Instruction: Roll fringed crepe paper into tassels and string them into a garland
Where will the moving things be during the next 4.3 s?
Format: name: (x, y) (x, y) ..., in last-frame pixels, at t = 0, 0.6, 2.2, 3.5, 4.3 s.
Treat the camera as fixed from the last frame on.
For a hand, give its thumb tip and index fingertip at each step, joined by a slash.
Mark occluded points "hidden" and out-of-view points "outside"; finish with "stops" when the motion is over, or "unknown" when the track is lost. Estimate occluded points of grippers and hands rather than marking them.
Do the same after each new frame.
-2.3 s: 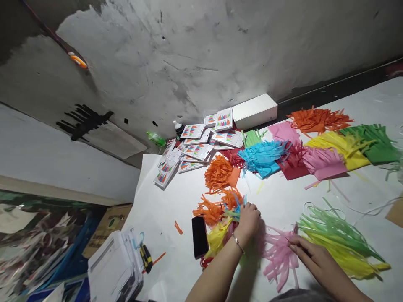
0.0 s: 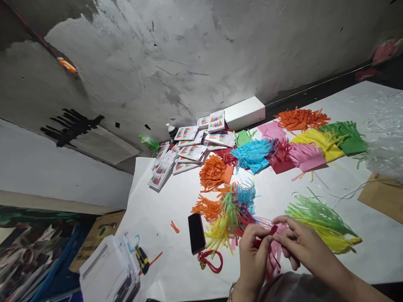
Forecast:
red paper tassel: (264, 239) (260, 237) (352, 234) stops
blue paper tassel: (245, 196) (245, 196) (245, 196) (272, 228) (291, 268)
left hand: (271, 236)/(272, 237) (276, 244)/(278, 246) (287, 212)/(289, 214) (260, 237)/(260, 228) (276, 237)/(284, 242)
right hand: (273, 233)/(272, 232) (275, 237)/(271, 238) (299, 209)/(296, 212) (278, 215)/(281, 224) (292, 235)/(279, 232)

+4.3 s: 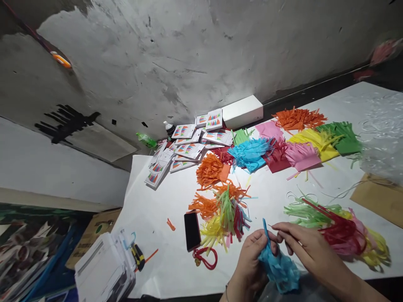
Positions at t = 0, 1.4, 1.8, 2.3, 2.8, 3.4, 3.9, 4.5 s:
blue paper tassel: (278, 265) (251, 230) (252, 229) (249, 228) (260, 246) (271, 227) (278, 239) (277, 244)
orange paper tassel: (232, 192) (232, 192) (232, 192) (232, 192) (232, 192) (243, 175) (259, 211) (279, 268)
white ribbon string: (340, 195) (338, 196) (338, 196) (337, 194) (335, 193) (343, 185) (344, 190) (345, 195)
left hand: (267, 235)/(275, 240) (268, 238)/(270, 239) (271, 242)/(276, 242) (271, 244)/(277, 242) (293, 267)/(294, 258) (237, 184)/(239, 184) (261, 220)/(259, 222) (271, 241)/(267, 240)
right hand: (283, 233)/(271, 230) (278, 238)/(279, 250) (275, 234)/(268, 228) (273, 235)/(270, 235) (302, 196)/(303, 200) (292, 211)/(285, 215) (290, 209)/(283, 211) (278, 238)/(270, 238)

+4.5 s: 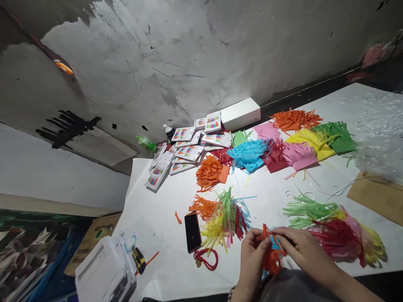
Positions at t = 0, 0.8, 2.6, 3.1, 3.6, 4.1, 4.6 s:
blue paper tassel: (275, 245) (275, 245) (275, 245) (275, 245) (272, 225) (269, 207) (269, 207)
orange paper tassel: (271, 253) (268, 255) (248, 237) (260, 245) (261, 235) (263, 219) (263, 219)
light green paper tassel: (226, 209) (226, 209) (226, 209) (226, 209) (229, 208) (251, 232) (255, 241)
left hand: (270, 238)/(266, 237) (266, 232)/(268, 233) (274, 243)/(279, 243) (301, 264)/(303, 263) (232, 188)/(231, 189) (245, 219)/(248, 219) (260, 228)/(256, 229)
right hand: (276, 235)/(269, 235) (277, 236)/(275, 244) (275, 234)/(270, 232) (308, 194)/(309, 198) unknown

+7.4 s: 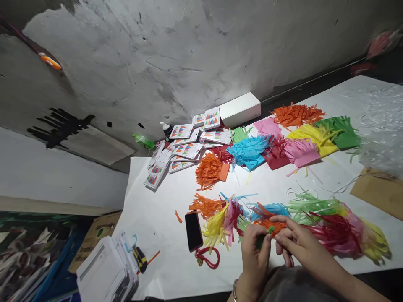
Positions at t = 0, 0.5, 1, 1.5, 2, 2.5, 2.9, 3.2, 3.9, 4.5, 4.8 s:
light green paper tassel: (257, 237) (255, 238) (259, 251) (267, 244) (265, 248) (274, 245) stops
pink paper tassel: (229, 216) (229, 216) (229, 216) (230, 209) (240, 221) (260, 253) (261, 255) (262, 249) (256, 240) (282, 255) (289, 254)
red paper tassel: (237, 211) (237, 211) (237, 211) (237, 211) (244, 219) (266, 248) (264, 244) (258, 241) (247, 232) (246, 237) (248, 236)
left hand: (268, 236)/(269, 238) (271, 240)/(274, 242) (298, 258)/(299, 253) (233, 195)/(234, 199) (238, 211)/(239, 208) (254, 222)/(255, 223) (257, 224)/(257, 224) (262, 228)/(265, 230) (271, 240)/(277, 237) (270, 235)/(273, 237) (268, 234)/(269, 234)
right hand: (274, 232)/(268, 224) (273, 235)/(268, 236) (302, 197)/(302, 201) (293, 215)/(290, 216) (270, 223)/(263, 225) (266, 226)/(259, 228) (268, 227)/(262, 231) (268, 228)/(266, 235) (271, 227)/(272, 233) (297, 220)/(297, 226) (299, 224)/(299, 230)

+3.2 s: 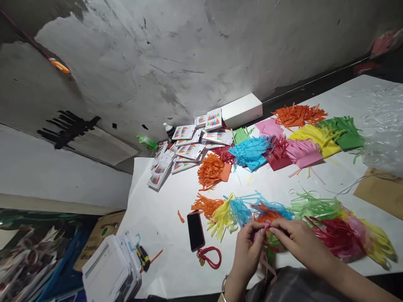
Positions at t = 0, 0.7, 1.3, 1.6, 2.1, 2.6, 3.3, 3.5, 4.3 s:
pink paper tassel: (263, 247) (258, 239) (283, 254) (288, 253) (285, 257) (281, 255) (288, 239) (286, 257) (281, 257)
red paper tassel: (259, 239) (248, 231) (247, 238) (249, 236) (273, 250) (261, 248) (286, 244) (283, 247) (272, 265)
left hand: (264, 228)/(267, 230) (273, 240)/(278, 237) (272, 236)/(275, 238) (269, 235)/(271, 235) (266, 242)/(263, 242) (250, 230)/(249, 231) (293, 247)/(298, 244) (290, 246)/(296, 250) (273, 232)/(274, 241)
right hand: (270, 228)/(268, 235) (273, 227)/(273, 234) (299, 221)/(298, 226) (301, 224)/(300, 231) (285, 242)/(284, 250) (286, 244)/(284, 249) (295, 218)/(294, 223) (293, 222)/(294, 228) (285, 239)/(287, 250)

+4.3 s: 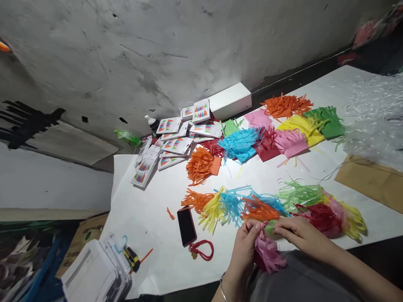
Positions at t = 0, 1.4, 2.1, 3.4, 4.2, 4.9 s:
pink paper tassel: (269, 250) (226, 227) (219, 215) (261, 273) hidden hidden
red paper tassel: (259, 258) (205, 246) (197, 242) (254, 280) (236, 244) (236, 243)
yellow paper tassel: (213, 211) (213, 211) (213, 198) (251, 237) (241, 225) (244, 222)
white ribbon string: (327, 176) (323, 176) (321, 174) (327, 182) (325, 180) (296, 215)
left hand: (261, 222)/(262, 231) (214, 215)/(217, 213) (215, 196)/(215, 196) (257, 238)/(252, 234) (263, 241)/(270, 238) (260, 237)/(266, 230)
right hand: (273, 229)/(275, 239) (272, 226)/(274, 234) (265, 225)/(268, 235) (268, 239)/(260, 238) (260, 229)/(264, 238) (312, 189)/(310, 189)

